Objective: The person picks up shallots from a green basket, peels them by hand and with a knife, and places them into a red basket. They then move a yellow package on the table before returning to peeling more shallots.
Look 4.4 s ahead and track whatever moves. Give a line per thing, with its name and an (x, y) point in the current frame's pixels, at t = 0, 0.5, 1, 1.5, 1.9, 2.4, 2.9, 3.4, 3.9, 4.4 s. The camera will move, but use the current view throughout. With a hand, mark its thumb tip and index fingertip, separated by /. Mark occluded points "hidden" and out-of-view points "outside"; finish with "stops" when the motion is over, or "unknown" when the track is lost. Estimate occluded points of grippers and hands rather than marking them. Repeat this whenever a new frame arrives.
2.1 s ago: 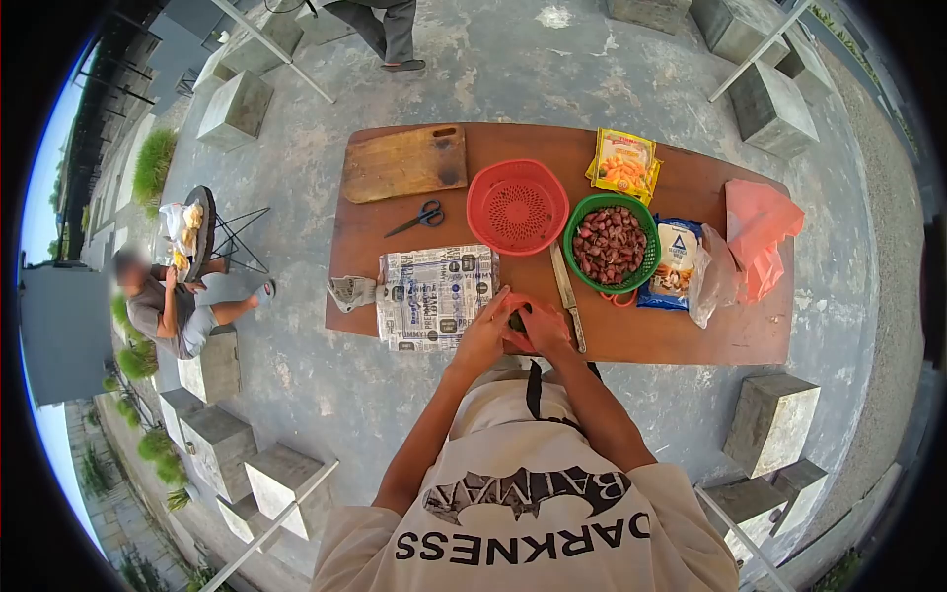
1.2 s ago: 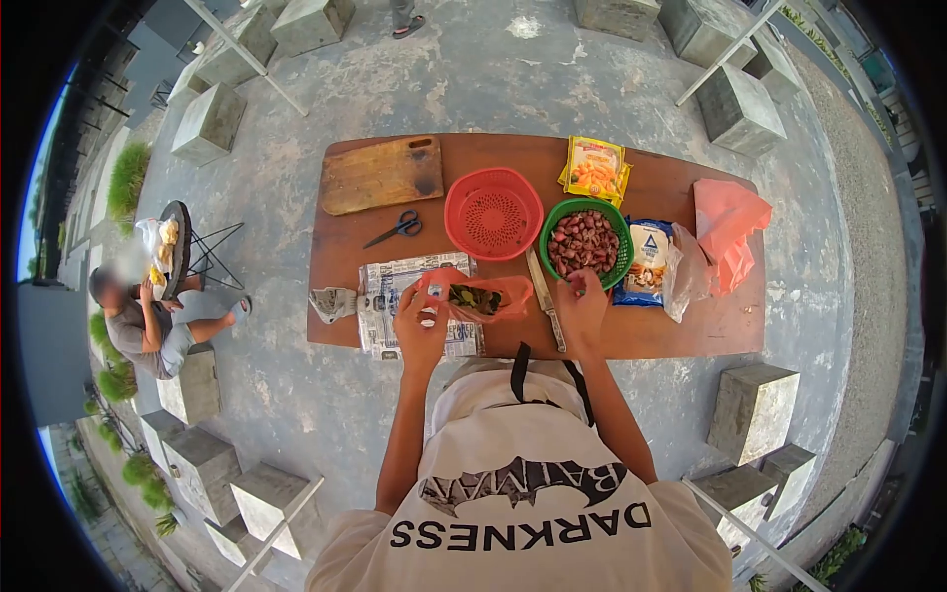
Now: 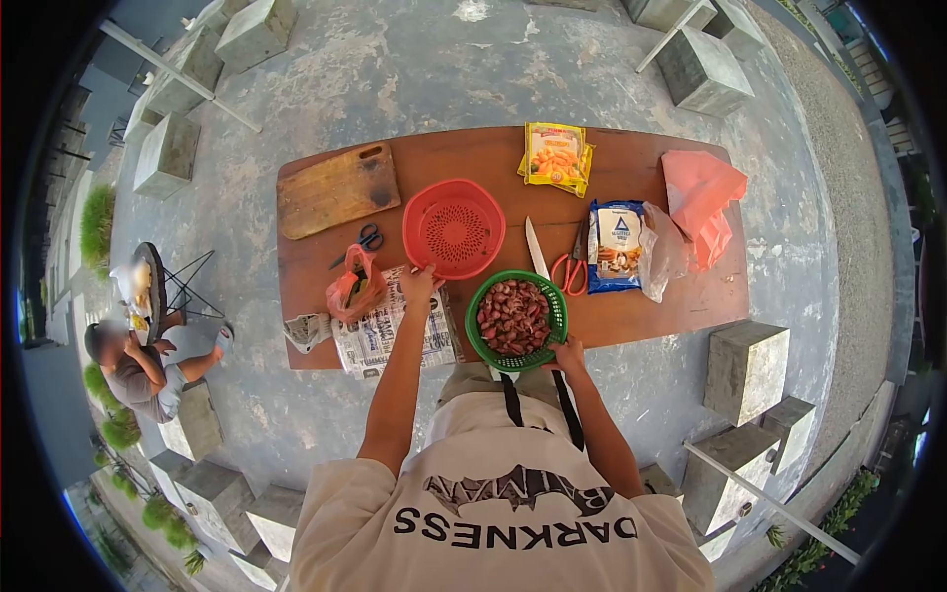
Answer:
green basket of shallots: (516, 320) (531, 325) (527, 326) (535, 316) (535, 316) (576, 263) stops
red plastic basket: (453, 228) (460, 246) (466, 238) (466, 238) (463, 232) (473, 279) stops
kitchen knife: (540, 260) (540, 260) (549, 269) (653, 273) (590, 282) (657, 240) (672, 246) (713, 305) (704, 303) (630, 314)
pink shallot: hidden hidden hidden hidden hidden hidden hidden hidden (576, 280) (581, 309)
left hand: (432, 263)/(426, 260) (438, 283)/(432, 277) (498, 336)/(492, 336) (496, 329)/(504, 334) (455, 271)/(451, 272) (452, 319)/(440, 312) (558, 285)/(555, 276) (561, 282)/(561, 274) (576, 277)/(575, 272) (582, 316)/(576, 298)
right hand: (551, 345)/(550, 334) (586, 323)/(592, 316) (577, 311)/(577, 302) (647, 332)/(641, 328) (574, 317)/(586, 315) (623, 282)/(629, 283) (641, 280)/(640, 286) (686, 320)/(671, 315) (684, 303)/(667, 297) (621, 322)/(607, 289)

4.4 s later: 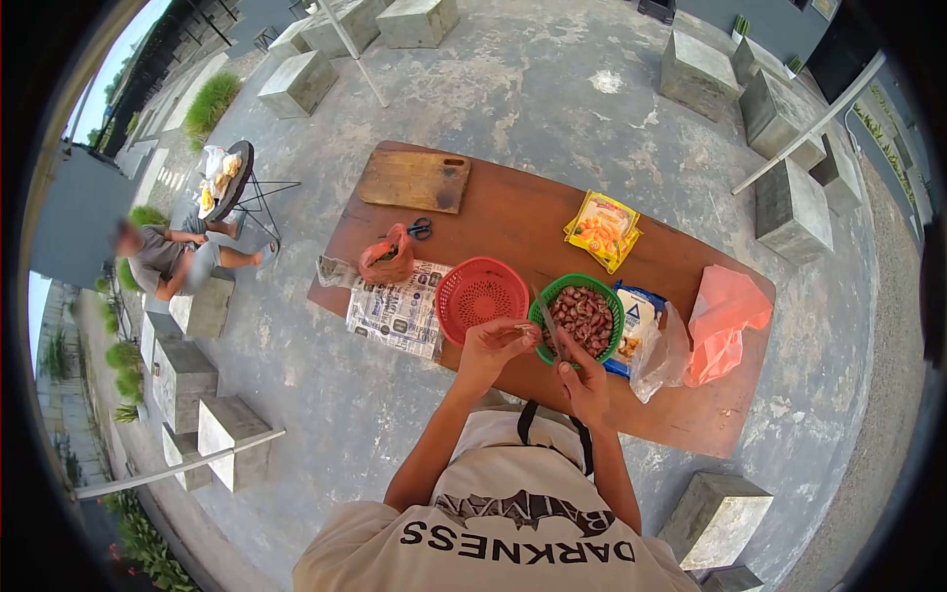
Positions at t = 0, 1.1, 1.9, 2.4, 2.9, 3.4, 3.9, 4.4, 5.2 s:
kitchen knife: (553, 340) (401, 330) (556, 363) (415, 341) (383, 353) (405, 342) (446, 334) (560, 350) (444, 335)
pink shallot: (531, 334) (401, 318) (404, 298) (392, 307) (381, 332) (380, 325) (399, 319) (405, 299) (421, 327)
left hand: (528, 340)/(531, 324) (395, 335)/(397, 316) (387, 299)/(404, 289) (389, 324)/(397, 305) (381, 335)/(379, 330) (379, 345)/(375, 326) (391, 322)/(402, 297) (390, 299)/(405, 283) (422, 332)/(426, 316)
right hand: (562, 364)/(565, 332) (399, 353)/(409, 318) (558, 350)/(583, 340) (406, 364)/(428, 314) (374, 377)/(375, 327) (389, 363)/(393, 326) (423, 351)/(422, 318) (560, 339)/(561, 330) (426, 358)/(440, 320)

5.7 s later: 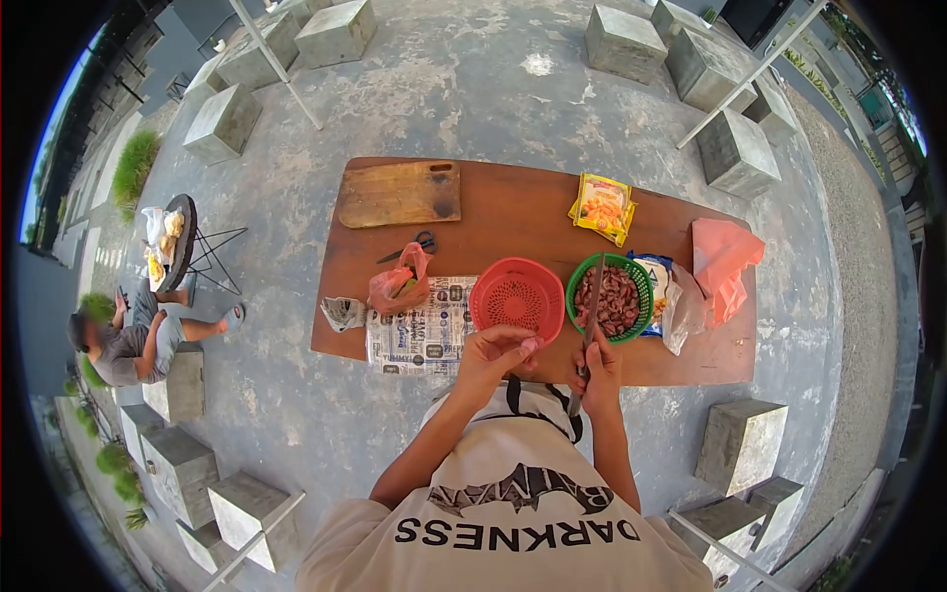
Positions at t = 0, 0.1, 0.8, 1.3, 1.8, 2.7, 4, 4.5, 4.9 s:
kitchen knife: (587, 334) (607, 323) (612, 340) (613, 342) (540, 367) (575, 372) (613, 336) (587, 357) (413, 383)
pink shallot: (528, 346) (524, 342) (528, 344) (540, 348) (537, 350) (552, 358) (498, 361) (350, 389) (258, 334)
left hand: (527, 348)/(532, 335) (520, 346)/(529, 335) (527, 357)/(528, 331) (539, 361)/(540, 337) (529, 358)/(535, 336) (546, 365)/(556, 345) (490, 362)/(497, 348) (348, 391)/(349, 378) (256, 340)/(260, 326)
right hand: (589, 342)/(581, 317) (615, 322)/(604, 314) (618, 324)/(622, 309) (624, 327)/(618, 317) (542, 393)/(554, 352) (580, 389)/(573, 356) (630, 317)/(613, 319) (605, 348)/(605, 332) (421, 380)/(429, 364)

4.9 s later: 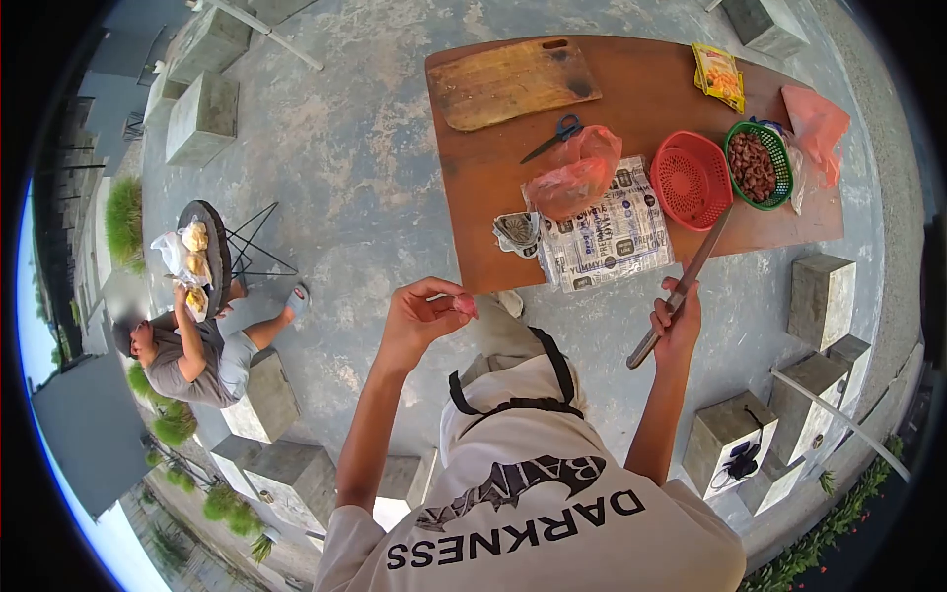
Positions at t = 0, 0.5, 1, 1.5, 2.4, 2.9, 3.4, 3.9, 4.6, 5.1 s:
kitchen knife: (681, 289) (404, 107) outside outside (536, 99) (640, 344) (694, 315) (742, 239) (766, 219) (770, 216)
pink shallot: (465, 305) (423, 108) outside outside (522, 119) (650, 340) (695, 307) (737, 244) (752, 213) (760, 210)
left hand: (465, 316)/(464, 292) (410, 119)/(421, 96) outside outside (516, 119)/(532, 113) (643, 348)/(656, 337) (689, 319)/(700, 306) (736, 252)/(737, 238) (754, 224)/(752, 206) (760, 228)/(764, 210)
right hand: (699, 282)/(689, 261) (411, 131)/(435, 99) outside outside (527, 121)/(555, 111) (632, 376)/(655, 345) (693, 350)/(710, 312) (747, 263)/(739, 244) (778, 241)/(774, 208) (779, 241)/(776, 210)

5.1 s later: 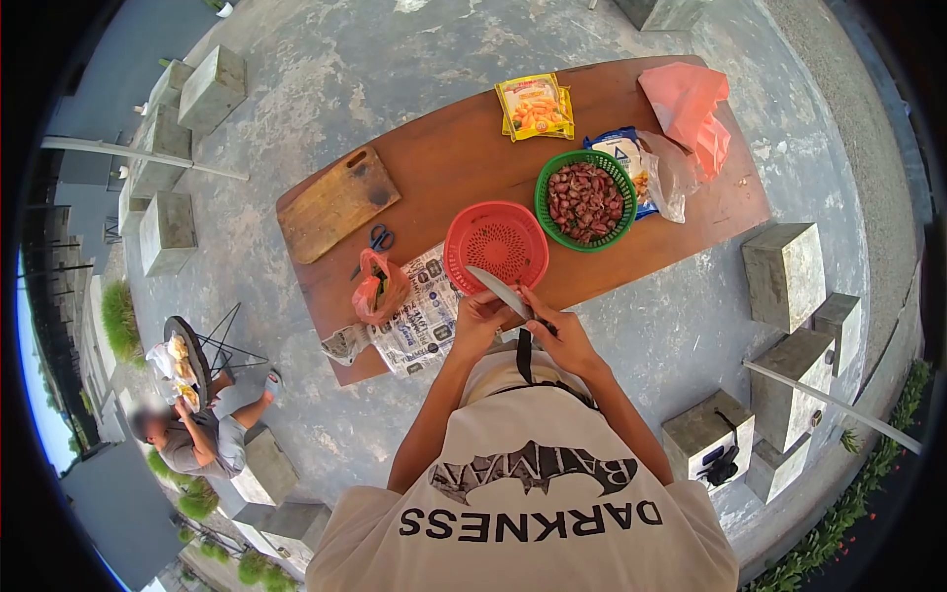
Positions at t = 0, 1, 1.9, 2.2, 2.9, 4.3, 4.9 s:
kitchen knife: (512, 300) (580, 283) (513, 307) (499, 305) (562, 297) (480, 304) (475, 304)
pink shallot: (511, 292) (506, 293) (503, 307) (498, 304) (486, 297) stops
left hand: (513, 312)/(517, 290) (505, 302)/(504, 280) (506, 315)/(507, 297) (491, 318)/(494, 305) (481, 297)/(488, 289) (480, 307)/(481, 292) (474, 312)/(471, 303)
right hand: (530, 325)/(528, 287) (578, 298)/(578, 272) (516, 332)/(525, 296) (506, 336)/(511, 301) (567, 284)/(557, 279) (488, 332)/(500, 291) (483, 331)/(492, 294)

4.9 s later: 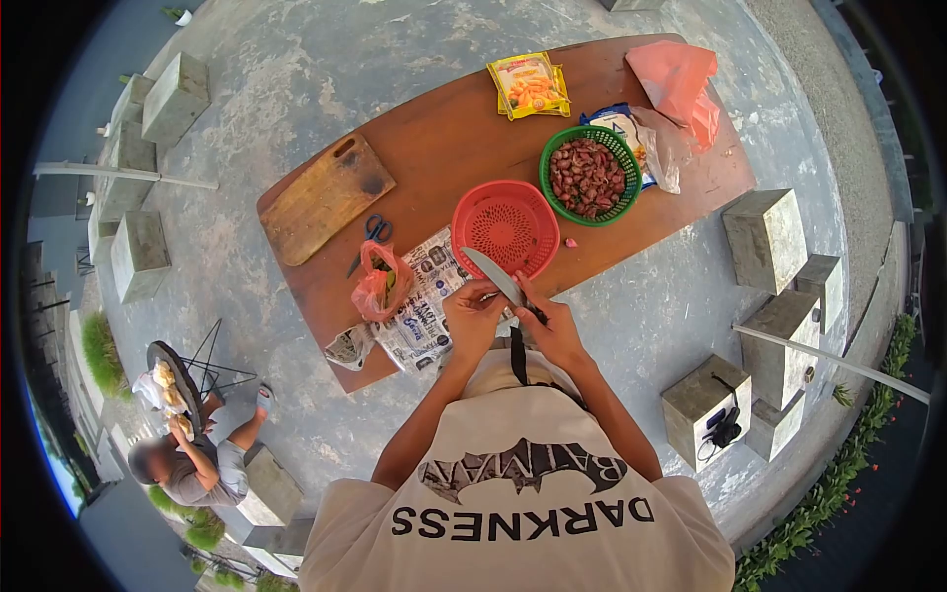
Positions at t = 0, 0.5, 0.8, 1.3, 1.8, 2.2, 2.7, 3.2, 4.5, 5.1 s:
red plastic basket: (505, 231) (505, 231) (505, 231) (505, 231) (505, 231) (505, 231) (505, 231) (505, 231) (508, 236) (467, 180)
kitchen knife: (506, 286) (550, 283) (505, 289) (562, 278) (443, 330) (299, 371) (244, 341) (176, 185) (437, 212) (412, 178)
pink shallot: (513, 281) (511, 281) (513, 278) (492, 297) (453, 337) (379, 374) (283, 326) (223, 218) (541, 234) hidden
left hand: (506, 294)/(502, 285) (503, 288)/(497, 278) (503, 291)/(496, 282) (485, 307)/(479, 288) (406, 370)/(396, 357) (277, 389)/(275, 378) (214, 324)/(219, 318) (178, 189)/(181, 189) (455, 48)/(454, 54) (569, 247)/(572, 255)
right hand: (517, 313)/(523, 274) (551, 285)/(544, 260) (521, 310)/(524, 266) (550, 276)/(545, 272) (420, 355)/(421, 347) (281, 379)/(282, 375) (229, 341)/(234, 333) (167, 191)/(175, 189) (471, 231)/(454, 250) (424, 174)/(417, 182)

